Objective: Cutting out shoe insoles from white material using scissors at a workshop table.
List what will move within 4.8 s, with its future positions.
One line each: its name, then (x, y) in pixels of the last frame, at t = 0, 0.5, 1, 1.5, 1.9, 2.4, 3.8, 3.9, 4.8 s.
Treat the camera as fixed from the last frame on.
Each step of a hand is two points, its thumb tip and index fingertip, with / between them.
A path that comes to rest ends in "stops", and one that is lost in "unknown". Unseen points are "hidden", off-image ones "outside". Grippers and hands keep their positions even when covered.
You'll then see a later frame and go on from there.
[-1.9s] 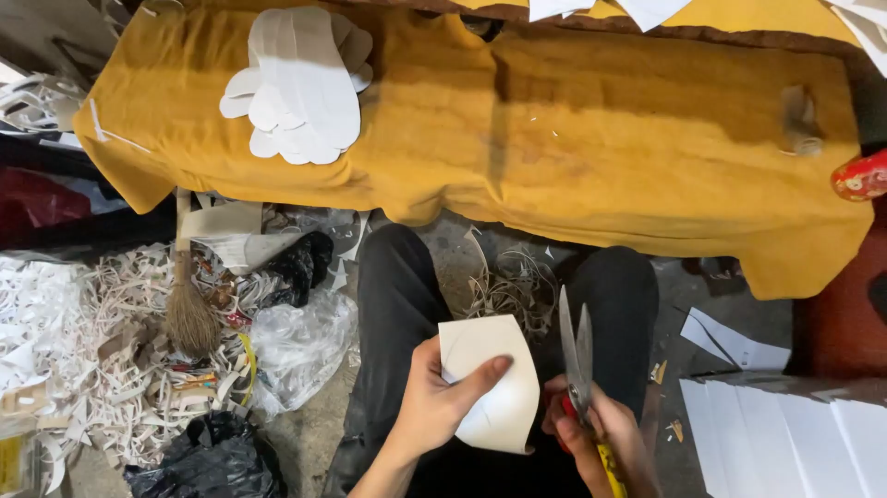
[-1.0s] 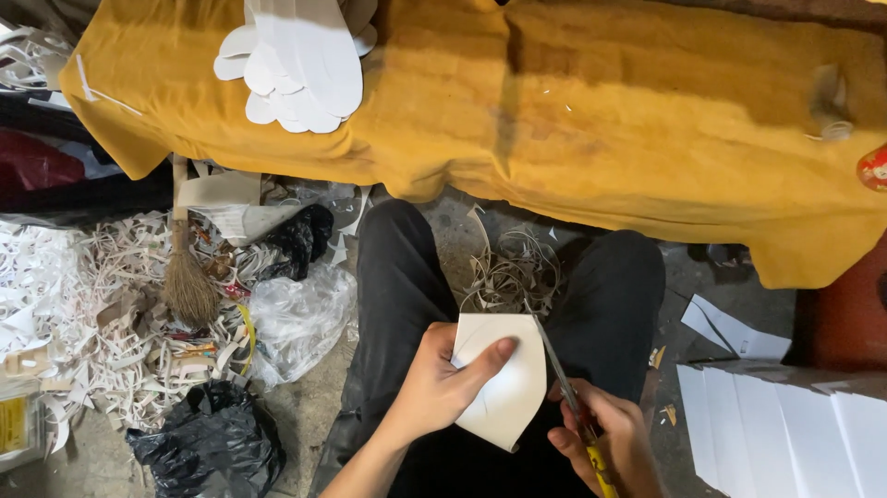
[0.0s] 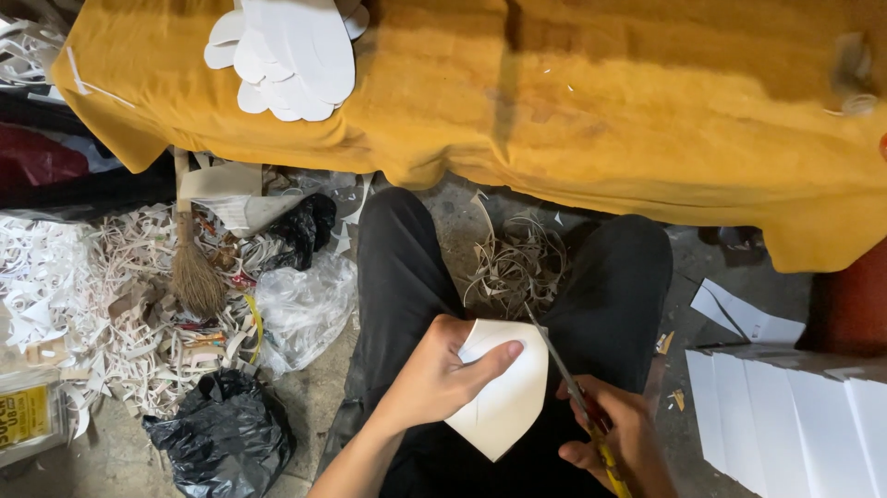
scissors with red and yellow handles: (582, 401) (585, 401) (591, 406) (589, 401) (590, 396) (566, 373) (576, 386) stops
white insole piece: (502, 386) (502, 390) (492, 387) (489, 381) (497, 353) (478, 302) (462, 316) (462, 314) (471, 289)
left hand: (521, 345)/(468, 375) (528, 350)/(465, 367) (525, 352)/(457, 354) (527, 351)/(470, 355) (483, 372)/(490, 365) (494, 373)/(495, 304) (538, 331)/(541, 349) (535, 331)/(538, 351) (512, 320)/(507, 300)
right hand: (562, 442)/(562, 404) (572, 455)/(562, 397) (567, 453)/(574, 403) (568, 455)/(568, 398) (568, 439)/(575, 400) (536, 402)/(544, 374) (545, 420)/(555, 393) stops

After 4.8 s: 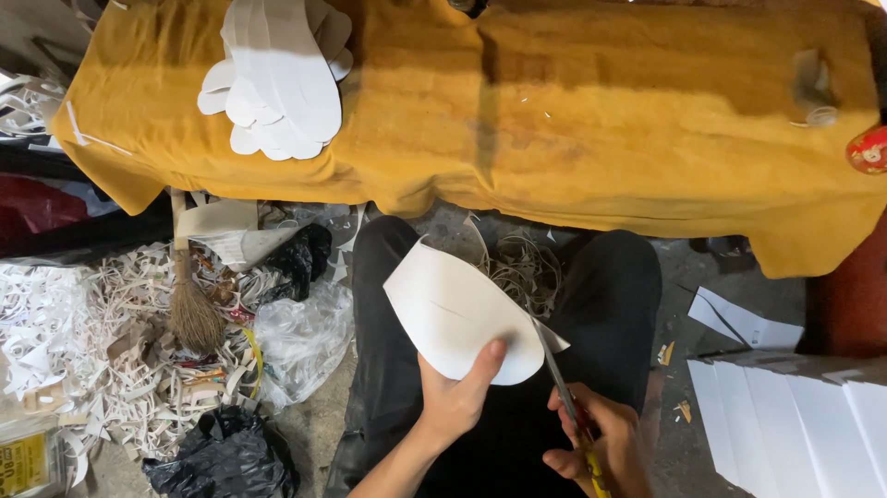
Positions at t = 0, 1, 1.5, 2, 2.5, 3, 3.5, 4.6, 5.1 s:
white insole piece: (457, 314) (436, 287) (443, 281) (463, 285) (464, 268) (482, 282) (499, 296) (496, 308) (493, 310)
left hand: (498, 343)/(493, 322) (510, 348)/(512, 334) (512, 354)/(510, 317) (524, 363)/(519, 317) (505, 334)/(509, 339) (510, 346)/(516, 326) (522, 358)/(529, 324) (500, 332)/(506, 297) (499, 331)/(507, 293)

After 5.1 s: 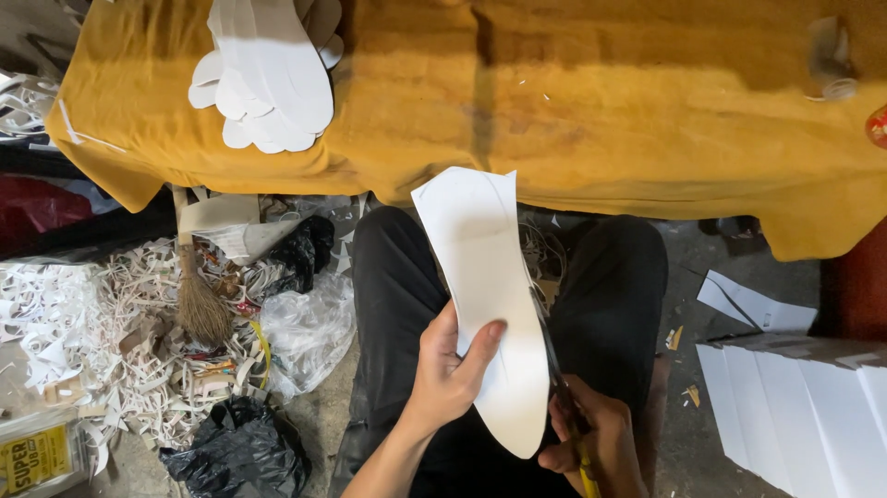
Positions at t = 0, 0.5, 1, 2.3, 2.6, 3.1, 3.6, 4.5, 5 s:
scissors with red and yellow handles: (564, 396) (568, 394) (572, 388) (565, 377) (565, 375) (563, 372) (570, 383) (575, 390) (579, 392)
white insole piece: (488, 304) (502, 321) (520, 335) (520, 364) (522, 381) (520, 381) (505, 387) (489, 379) (475, 385)
left hand: (494, 327)/(502, 287) (507, 344)/(517, 313) (520, 358)/(533, 329) (531, 294)/(491, 341) (533, 316)/(493, 357) (522, 298)/(505, 335) (520, 312)/(501, 345) (527, 330)/(525, 349) (523, 339)/(497, 362)
right hand: (539, 456)/(552, 422) (558, 430)/(560, 427) (585, 429)/(538, 403) (568, 417)/(551, 409) (570, 416)/(550, 387) (565, 390)/(552, 392) (571, 436)/(551, 396) (547, 444)/(558, 390) (550, 442)/(566, 387)

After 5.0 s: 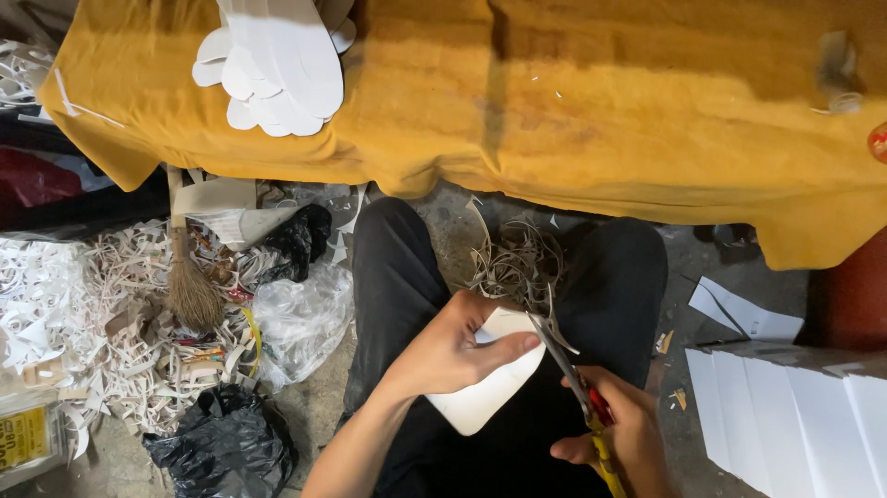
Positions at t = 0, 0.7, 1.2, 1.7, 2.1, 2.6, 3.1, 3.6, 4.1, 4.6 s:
scissors with red and yellow handles: (582, 391) (599, 385) (603, 385) (621, 372) (581, 358) (589, 352) (559, 373) (569, 382) (581, 384) (593, 386)
white insole piece: (488, 380) (476, 396) (462, 394) (470, 356) (463, 352) (484, 332) (468, 309) (446, 309) (442, 295) (463, 274)
left hand: (539, 336)/(510, 359) (549, 357)/(563, 359) (538, 360)/(514, 372) (422, 378)/(428, 367) (392, 333)/(443, 261) (335, 349)/(426, 287) (532, 306)/(514, 295) (540, 313)/(523, 334) (548, 326)/(536, 328) (549, 338)/(530, 325)
right hand: (553, 441)/(568, 387) (554, 437)/(591, 375) (558, 432)/(599, 373) (580, 415)/(612, 370) (538, 397)/(566, 367) (542, 381)/(562, 364) (526, 415)/(539, 386) (532, 420)/(549, 391) (543, 426)/(565, 387) (553, 428)/(580, 375)

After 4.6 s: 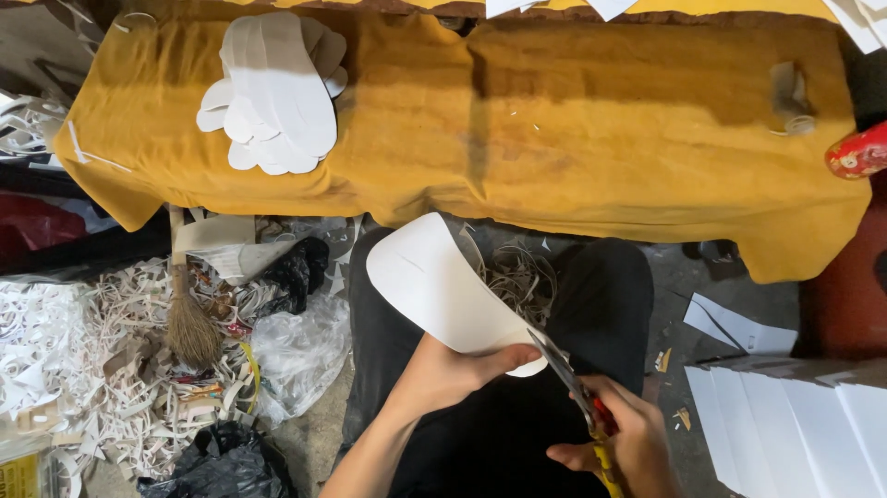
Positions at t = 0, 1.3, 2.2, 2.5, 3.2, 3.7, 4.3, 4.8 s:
scissors with red and yellow handles: (585, 401) (579, 407) (574, 408) (574, 408) (563, 420) (565, 428) (565, 445) (566, 451)
white insole piece: (450, 295) (472, 290) (481, 304) (489, 301) (468, 286) (469, 289) (478, 297) (484, 301)
left hand: (534, 352)/(516, 341) (524, 330)/(526, 328) (527, 337)/(523, 343) (524, 343)/(525, 352) (495, 318)/(480, 364) (499, 317)/(484, 364) (505, 322)/(496, 366) (509, 324)/(496, 369)
right hand: (548, 445)/(572, 391) (545, 452)/(565, 400) (543, 450)/(561, 412) (540, 451)/(559, 404) (521, 449)/(540, 409) (520, 446)/(531, 401) (521, 439)/(535, 409) (515, 435)/(533, 411)

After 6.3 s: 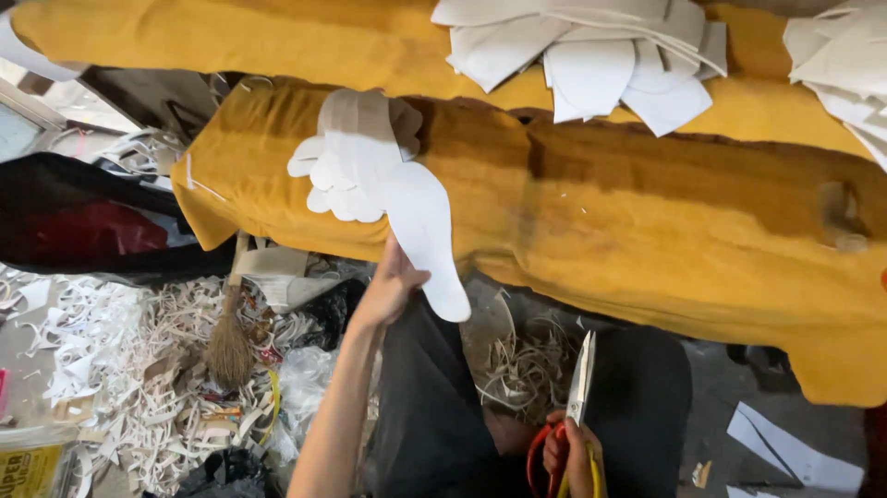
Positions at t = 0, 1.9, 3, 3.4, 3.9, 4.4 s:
scissors with red and yellow handles: (574, 421) (555, 391) (567, 474) (577, 493) outside outside
white insole piece: (427, 238) hidden (377, 188) stops
white insole piece: hidden (531, 77) (512, 441) stops
left hand: (428, 275)/(413, 215) (475, 93)/(485, 115) (507, 427)/(501, 381) (515, 440)/(514, 412) (524, 428)/(501, 458) (526, 424)/(492, 459)
right hand: (567, 418)/(549, 422) outside (527, 487)/(528, 438) outside/(551, 477) outside outside

